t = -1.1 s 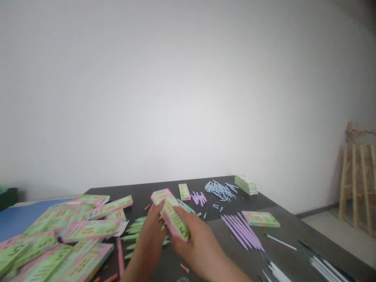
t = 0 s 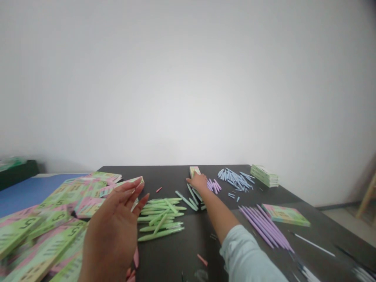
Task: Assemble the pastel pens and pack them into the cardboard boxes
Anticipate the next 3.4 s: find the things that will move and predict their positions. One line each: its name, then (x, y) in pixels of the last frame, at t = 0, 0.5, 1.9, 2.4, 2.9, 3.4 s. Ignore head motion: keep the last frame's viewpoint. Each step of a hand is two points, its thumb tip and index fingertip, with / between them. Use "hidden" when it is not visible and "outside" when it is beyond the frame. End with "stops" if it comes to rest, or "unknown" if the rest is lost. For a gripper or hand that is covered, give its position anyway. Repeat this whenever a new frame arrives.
right hand: (193, 177)/(196, 173) (240, 194)/(235, 187) (262, 274)/outside (258, 279)/(251, 281) outside outside

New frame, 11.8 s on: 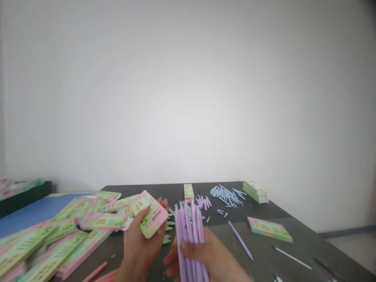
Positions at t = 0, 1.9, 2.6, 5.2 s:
open-flap pink and green pen box: (148, 212) hidden (167, 209) (159, 213)
bunch of purple pens: (191, 241) (188, 247) (186, 257) (190, 255)
right hand: (181, 248)/(172, 249) (175, 241)/(168, 239) (173, 265)/(167, 265) (176, 248)/(174, 249)

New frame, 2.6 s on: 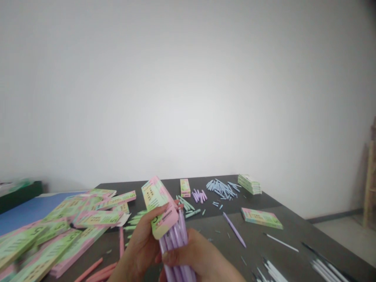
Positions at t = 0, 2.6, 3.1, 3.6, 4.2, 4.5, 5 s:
open-flap pink and green pen box: (159, 204) (151, 209) (149, 210) (160, 208) (168, 206) (177, 209) (175, 211)
bunch of purple pens: (177, 251) (182, 248) (182, 245) (194, 215) (194, 206) (198, 205) (196, 203)
left hand: (171, 207)/(176, 203) (168, 214)/(172, 209) (158, 204)/(164, 206) (169, 205)/(173, 214) (177, 211)/(179, 221) (180, 215)/(178, 230) (181, 213)/(169, 234)
right hand: (163, 259)/(158, 259) (168, 242)/(167, 243) (170, 240)/(169, 245) (184, 213)/(184, 213) (189, 215)/(192, 218) (190, 217)/(193, 222) (188, 217)/(189, 216)

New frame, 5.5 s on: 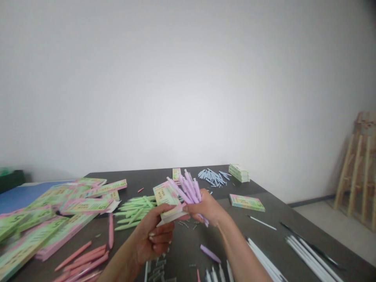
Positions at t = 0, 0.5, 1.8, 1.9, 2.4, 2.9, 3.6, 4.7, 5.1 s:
open-flap pink and green pen box: (168, 200) (164, 201) (134, 187) (133, 187) (139, 184) (142, 183) (135, 183) (135, 191) (137, 195)
bunch of purple pens: (190, 193) (185, 195) (174, 215) (173, 215) (175, 214) (176, 211) (179, 210) (177, 217) (174, 214)
left hand: (175, 207)/(177, 221) (166, 195)/(165, 189) (147, 190)/(151, 185) (147, 190)/(150, 185) (151, 192)/(154, 186) (159, 195)/(160, 189) (146, 189)/(149, 183) (158, 194)/(159, 189) (159, 196)/(160, 192)
right hand: (185, 209)/(189, 210) (175, 207)/(178, 206) (162, 215)/(164, 215) (160, 214)/(165, 215) (162, 209)/(166, 213) (163, 208)/(164, 210) (168, 211)/(167, 208) (166, 209)/(162, 218) unknown

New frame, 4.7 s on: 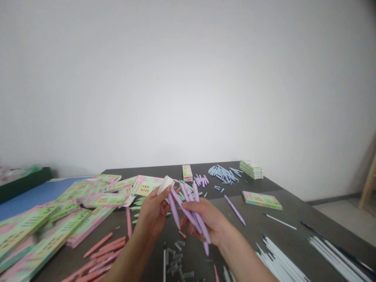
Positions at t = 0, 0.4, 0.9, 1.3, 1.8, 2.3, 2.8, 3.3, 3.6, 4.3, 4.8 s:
open-flap pink and green pen box: (151, 186) (152, 190) (141, 189) (154, 185) (162, 187) (154, 189) (152, 186) (161, 184) (165, 183) (174, 181) (154, 179)
bunch of purple pens: (193, 212) (189, 209) (185, 204) (192, 206) (194, 201) (170, 212) (169, 216) (160, 236) (175, 210) (159, 247) (168, 257)
left hand: (173, 189)/(173, 184) (173, 192)/(174, 187) (165, 189)/(164, 183) (174, 191)/(174, 189) (182, 197)/(182, 195) (175, 191)/(175, 191) (177, 189)/(176, 187) unknown

